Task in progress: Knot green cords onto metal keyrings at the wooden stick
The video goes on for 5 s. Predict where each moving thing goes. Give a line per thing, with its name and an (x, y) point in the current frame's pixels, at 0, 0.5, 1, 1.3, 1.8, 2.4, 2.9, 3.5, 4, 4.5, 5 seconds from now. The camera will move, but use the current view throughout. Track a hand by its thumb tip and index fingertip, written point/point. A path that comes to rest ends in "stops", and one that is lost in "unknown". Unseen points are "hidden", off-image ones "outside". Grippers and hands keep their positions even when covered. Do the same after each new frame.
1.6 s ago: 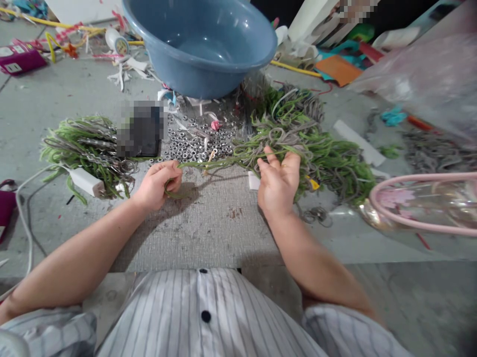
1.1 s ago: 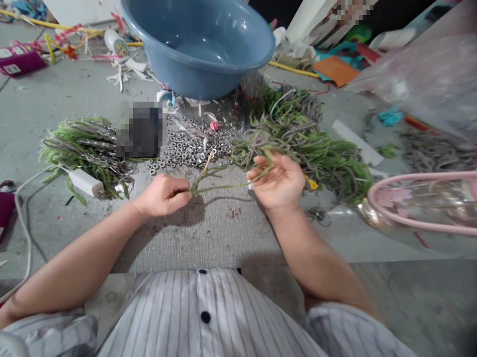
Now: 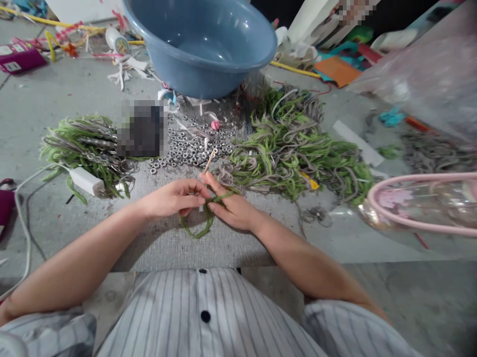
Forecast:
green cord: (205, 213) (213, 213) (200, 221) (192, 195) (190, 189) (197, 167) (182, 166) (183, 167) (190, 172) (156, 161) (182, 172)
grey cord: hidden hidden hidden (234, 160) (214, 172) (221, 178) (215, 174) (215, 174) (208, 175) (207, 189) (221, 170)
left hand: (208, 202)/(207, 201) (217, 214)/(216, 212) (213, 207)/(203, 213) (173, 156)/(166, 162) (169, 151)/(159, 159) (165, 154)/(164, 158) (172, 159)/(168, 166) (175, 165)/(170, 177) (188, 177)/(192, 165) (203, 187)/(202, 188) (172, 156)/(169, 172)
right hand: (208, 205)/(199, 172) (199, 222)/(203, 170) (199, 226)/(191, 181) (244, 174)/(282, 141) (207, 199)/(195, 187) (242, 176)/(240, 179) (290, 152)/(299, 133) (216, 182)/(217, 176) (217, 189)/(210, 182) (210, 201)/(206, 196) (235, 170)/(233, 175)

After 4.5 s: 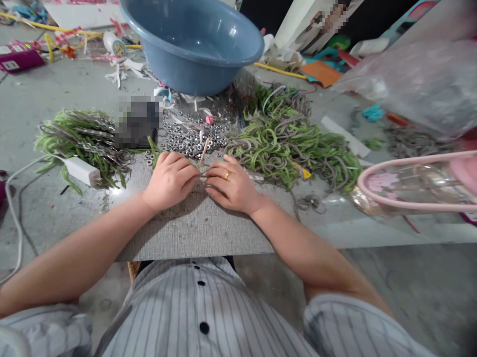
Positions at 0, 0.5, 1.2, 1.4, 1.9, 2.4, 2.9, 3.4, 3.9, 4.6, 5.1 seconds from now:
green cord: (153, 152) (178, 160) (168, 156) stops
grey cord: (203, 176) (216, 154) (207, 168) stops
thin metal wire loop: hidden hidden hidden hidden hidden hidden hidden hidden (203, 196) (192, 199) (215, 179)
left hand: (199, 175)/(198, 177) (167, 141)/(165, 158) (199, 196)/(195, 201) (201, 198)/(195, 201) (202, 191)/(191, 196) (201, 188)/(190, 194) (200, 186)/(190, 192) (200, 179)/(197, 181) (204, 197)/(194, 205) (188, 189)/(175, 196) (204, 201)/(192, 206)
right hand: (206, 189)/(202, 186) (230, 160)/(229, 166) (223, 168)/(215, 167) (227, 163)/(221, 157) (255, 151)/(252, 141) (245, 150)/(238, 151) (250, 154)/(248, 158) (228, 170)/(230, 180) (199, 205)/(208, 212) (224, 162)/(230, 140) (215, 191)/(203, 173)

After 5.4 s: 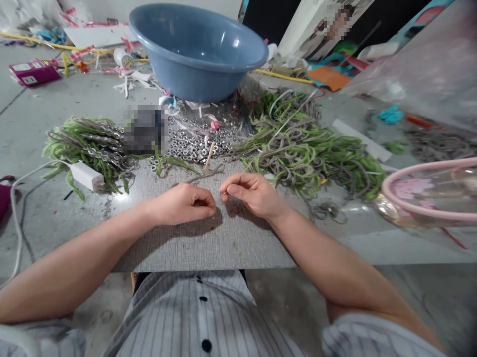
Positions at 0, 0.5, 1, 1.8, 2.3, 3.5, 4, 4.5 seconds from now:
thin metal wire loop: (221, 201) (222, 202) (221, 204) (207, 182) (210, 181) (218, 195) (220, 197) (211, 189)
left hand: (211, 213)/(208, 217) (214, 217)/(212, 218) (216, 218)/(211, 223) (201, 179)/(205, 182) (197, 169)/(206, 166) (217, 201)/(214, 209) (219, 202)/(216, 208) (206, 191)/(223, 193)
right hand: (225, 189)/(221, 193) (231, 191)/(226, 192) (231, 191)/(228, 192) (252, 171)/(246, 166) (219, 193)/(212, 189) (218, 193)/(220, 197) (229, 187)/(228, 187) (255, 166)/(249, 171)

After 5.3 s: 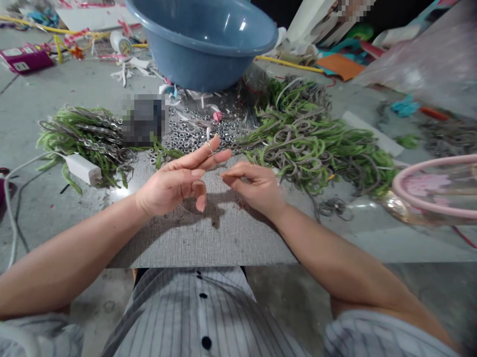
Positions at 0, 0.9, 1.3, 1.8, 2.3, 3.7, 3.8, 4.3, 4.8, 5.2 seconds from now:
thin metal wire loop: (211, 159) (221, 186) (222, 192) (221, 195) (204, 165) (220, 188) (221, 189) (223, 195) (221, 202) (220, 206)
left hand: (206, 174)/(225, 141) (220, 197)/(226, 191) (222, 199)/(221, 205) (226, 210)/(223, 210) (205, 166)/(221, 156) (212, 192)/(214, 195) (214, 193)/(217, 198) (220, 202)/(224, 203) (228, 225)/(228, 227) (232, 232)/(231, 229)
right hand: (223, 179)/(222, 182) (222, 187)/(226, 194) (219, 190)/(227, 194) (239, 176)/(240, 179) (241, 162)/(246, 170) (221, 185)/(226, 193) (222, 182)/(227, 191) (238, 183)/(211, 185) (229, 208)/(194, 199) (228, 212)/(193, 209)

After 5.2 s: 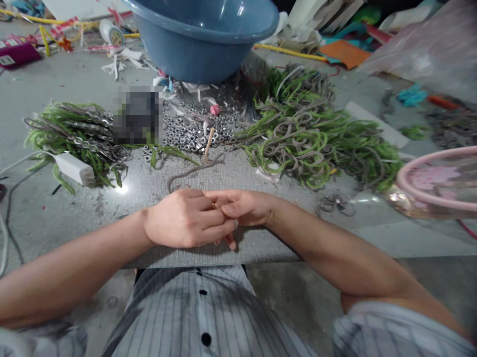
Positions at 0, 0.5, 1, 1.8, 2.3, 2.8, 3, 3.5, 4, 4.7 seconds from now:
thin metal wire loop: (215, 205) (215, 186) (213, 185) (210, 184) (207, 181) (209, 181) (208, 181) (213, 171) (210, 171) (208, 181)
left hand: (229, 232)/(228, 228) (217, 180)/(215, 188) (220, 178)/(209, 190) (205, 183)/(206, 184) (202, 178)/(197, 182) (204, 181)/(199, 185) (204, 181)/(199, 184) (206, 165)/(199, 187) (201, 176)/(195, 185) (201, 181)/(194, 184)
right hand: (223, 212)/(188, 209) (217, 180)/(211, 179) (212, 188)/(214, 187) (208, 188)/(208, 192) (207, 180)/(208, 182) (209, 179)/(211, 182) (209, 180)/(212, 184) (217, 172)/(215, 175) (215, 178)/(209, 172) (209, 182)/(213, 185)

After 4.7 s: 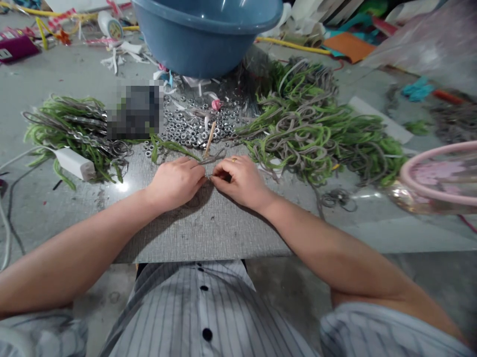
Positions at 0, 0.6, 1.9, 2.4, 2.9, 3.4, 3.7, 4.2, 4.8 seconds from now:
thin metal wire loop: (209, 177) (210, 176) (217, 182) (221, 187) (218, 178) (220, 185) (218, 179) (221, 189) (223, 189)
left hand: (202, 177)/(195, 180) (204, 177)/(197, 181) (212, 181)/(209, 186) (222, 195)/(211, 195) (220, 181)/(205, 192) (224, 188)/(213, 191) (226, 181)/(214, 187) (228, 183)/(215, 195) (231, 186)/(221, 196)
right hand: (210, 178)/(215, 181) (211, 175)/(214, 178) (222, 172)/(220, 185) (214, 178)/(224, 192) (219, 170)/(220, 183) (218, 177)/(223, 189) (220, 173)/(221, 189) (233, 174)/(228, 195) (227, 178)/(224, 195)

